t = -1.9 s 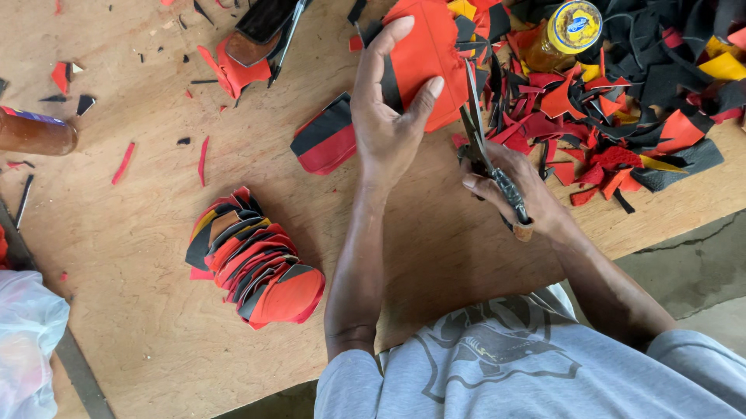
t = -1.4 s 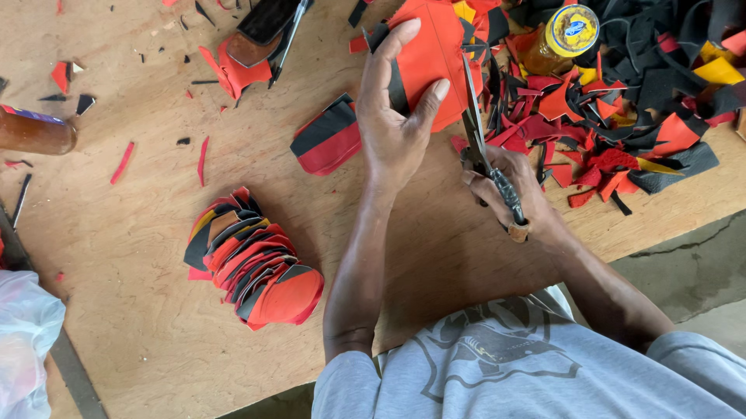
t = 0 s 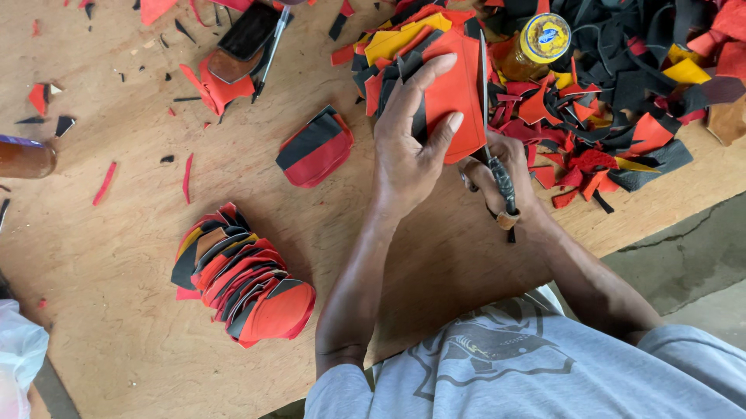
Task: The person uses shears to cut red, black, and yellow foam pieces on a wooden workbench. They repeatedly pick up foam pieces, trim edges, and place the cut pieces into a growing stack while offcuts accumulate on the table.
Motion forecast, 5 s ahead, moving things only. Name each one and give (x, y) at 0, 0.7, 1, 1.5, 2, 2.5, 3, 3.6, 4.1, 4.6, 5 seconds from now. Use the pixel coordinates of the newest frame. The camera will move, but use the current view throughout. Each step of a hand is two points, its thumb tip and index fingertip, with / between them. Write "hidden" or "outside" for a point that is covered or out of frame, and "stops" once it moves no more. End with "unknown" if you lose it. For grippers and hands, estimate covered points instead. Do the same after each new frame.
large metal shears: (490, 154) (514, 148) (513, 163) (501, 169) (496, 170) (519, 147) (477, 149) (477, 134) (477, 139) (485, 138) (484, 133)
red foam piece with narrow black strip: (452, 99) (484, 131) (429, 133) (428, 143) (425, 143) (443, 49) (397, 51) (408, 61) (412, 61) (429, 102) (438, 114)
left hand: (456, 114)/(442, 67) (500, 120)/(499, 92) (447, 110)/(433, 92) (449, 127)/(412, 114) (451, 133)/(413, 118) (420, 76)/(407, 40) (427, 70)/(411, 50) (436, 81)/(434, 66) (427, 71)/(428, 68) (445, 90)/(439, 75) (453, 96)/(449, 79)
right hand: (467, 161)/(462, 162) (490, 166)/(487, 163) (495, 189)/(501, 182) (482, 192)/(492, 182) (486, 187)/(496, 187) (495, 170)/(493, 166) (457, 173)/(454, 168) (455, 156)/(453, 152) (463, 163)/(462, 166) (467, 161)/(465, 150) (462, 154)/(454, 139)

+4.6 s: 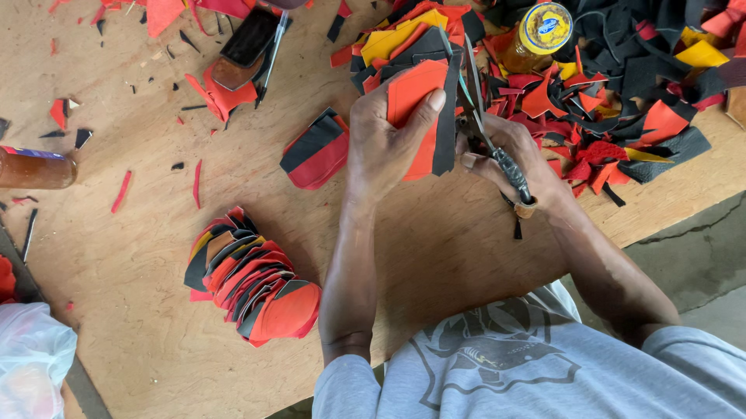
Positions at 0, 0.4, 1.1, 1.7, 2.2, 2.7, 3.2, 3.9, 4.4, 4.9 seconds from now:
large metal shears: (486, 140) (484, 134) (491, 139) (486, 157) (500, 172) (527, 192) (476, 174) (487, 151) (511, 146) (508, 145)
red foam piece with narrow black strip: (424, 107) (433, 119) (421, 107) (417, 127) (438, 140) (478, 161) (332, 152) (303, 158) stops
left hand: (440, 94)/(435, 79) (448, 100)/(444, 83) (435, 93)/(419, 81) (429, 106)/(409, 101) (451, 125)/(420, 118) (486, 157)/(504, 127) (333, 132)/(341, 111) (344, 113)/(335, 82) (401, 120)/(413, 77) (412, 126)/(411, 103)
right hand: (469, 163)/(466, 152) (463, 156)/(455, 141) (473, 156)/(479, 161) (473, 183)/(483, 177) (493, 191)/(502, 194) (510, 210)/(519, 224) (458, 190)/(466, 199) (465, 162)/(474, 176) (486, 162)/(494, 173) (486, 162)/(490, 172)

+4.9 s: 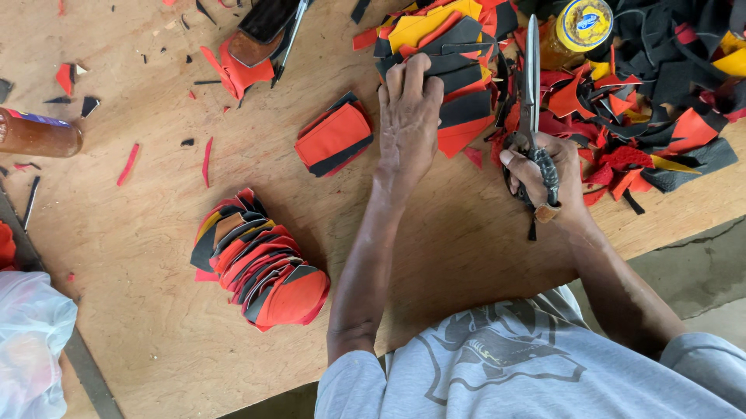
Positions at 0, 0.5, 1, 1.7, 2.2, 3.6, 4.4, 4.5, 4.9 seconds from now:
large metal shears: (532, 137) (537, 136) (516, 143) (489, 148) (492, 153) (497, 148) (502, 161) (501, 162) (507, 170)
black foam piece with red strip: (452, 77) (431, 46) (421, 42) (435, 60) (437, 62) (452, 104) (448, 139) stops
left hand: (433, 113)/(436, 89) (426, 72)/(398, 78) (419, 67)/(409, 46) (456, 80)/(438, 60) (459, 84)/(442, 63) (475, 105)/(467, 81) (464, 132)/(462, 125) (466, 134)/(462, 127) (470, 140)/(446, 139)
right hand: (507, 154)/(511, 164) (509, 150)/(511, 163) (490, 159)/(490, 168) (467, 165)/(463, 153) (474, 163)/(480, 174) (480, 161)/(479, 170) (478, 185)/(490, 180) (480, 186)/(491, 181) (493, 186)/(508, 188)

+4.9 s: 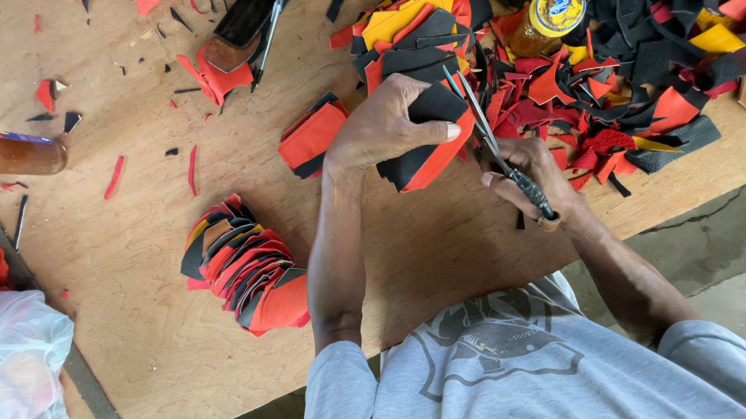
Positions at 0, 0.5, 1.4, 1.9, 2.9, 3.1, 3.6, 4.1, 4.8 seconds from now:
large metal shears: (498, 161) (514, 142) (492, 143) (485, 132) (483, 138) (483, 137) (491, 130) (497, 145) (494, 140)
black foam piece with red strip: (429, 137) (433, 75) (430, 51) (430, 73) (433, 86) (435, 84) (447, 100) (429, 113) (411, 77)
left hand: (457, 133)/(433, 133) (422, 67)/(394, 42) (423, 70)/(408, 33) (439, 85)/(419, 45) (443, 68)/(420, 42) (444, 67)/(420, 42) (461, 79)/(439, 51) (448, 101)/(440, 77) (397, 72)/(399, 53)
right hand: (484, 178)/(500, 179) (490, 164)/(488, 159) (467, 165)/(465, 166) (458, 150)/(461, 153) (457, 155)/(459, 153) (460, 149)/(462, 155) (478, 152)/(472, 147) (480, 168)/(481, 161) (473, 155)/(491, 171)

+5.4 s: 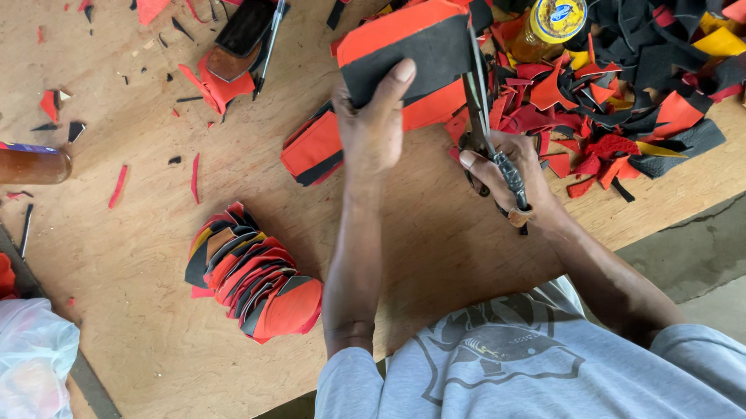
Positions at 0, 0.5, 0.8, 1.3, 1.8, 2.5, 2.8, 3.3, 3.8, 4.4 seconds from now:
large metal shears: (487, 140) (475, 139) (477, 137) (481, 143) (490, 127) (506, 123) (517, 132) (516, 141) (460, 142) (512, 122)
black foam piece with red strip: (406, 56) (391, 69) (395, 71) (401, 74) (417, 79) (435, 81) (453, 84) (404, 87) (324, 127) (309, 147)
left hand: (404, 68)/(397, 50) (428, 65)/(410, 52) (435, 66)/(413, 49) (440, 68)/(418, 48) (455, 80)/(441, 62) (469, 90)/(462, 77) (487, 97)/(485, 91) (396, 96)/(388, 68) (309, 136)/(302, 123) (409, 114)/(396, 66)
right hand: (464, 155)/(469, 165) (451, 158)/(458, 160) (455, 155)/(458, 155) (462, 157)/(466, 169) (471, 141)/(476, 156) (483, 143)/(482, 139) (494, 147)/(499, 167) (491, 161)/(488, 166) (439, 163)/(447, 173) (487, 144)/(487, 151)

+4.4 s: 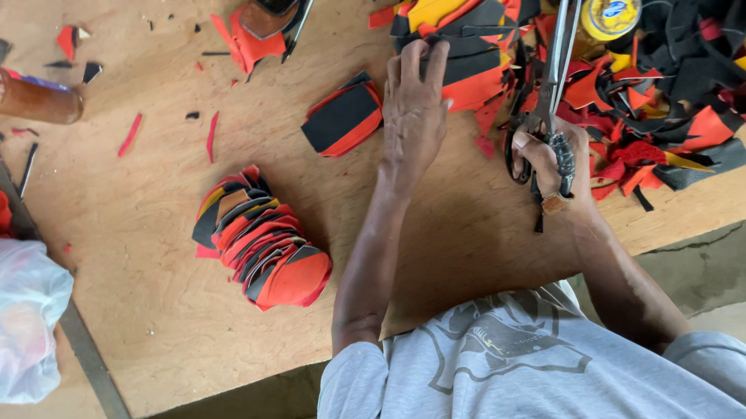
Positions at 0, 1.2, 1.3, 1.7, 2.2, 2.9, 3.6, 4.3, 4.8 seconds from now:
large metal shears: (550, 119) (516, 148) (515, 145) (514, 149) (512, 151) (536, 154) (510, 146) (503, 138) (505, 135)
red foam piece with wide black band: (471, 70) (464, 86) (466, 87) (470, 90) (474, 95) (501, 117) (453, 48) (445, 61) (447, 64)
left hand: (445, 101)/(441, 49) (482, 65)/(464, 45) (484, 69)/(466, 48) (490, 69)/(472, 45) (487, 65)/(476, 47) (525, 94)/(521, 74) (479, 69)/(461, 47) (477, 60)/(463, 53) (477, 65)/(458, 47)
right hand: (521, 139)/(520, 147) (495, 170)/(499, 162) (498, 172)/(500, 164) (500, 169)/(499, 167) (501, 164)/(503, 176) (519, 172)/(520, 180) (484, 167)/(482, 163) (475, 155)/(473, 152) (483, 153)/(483, 155)

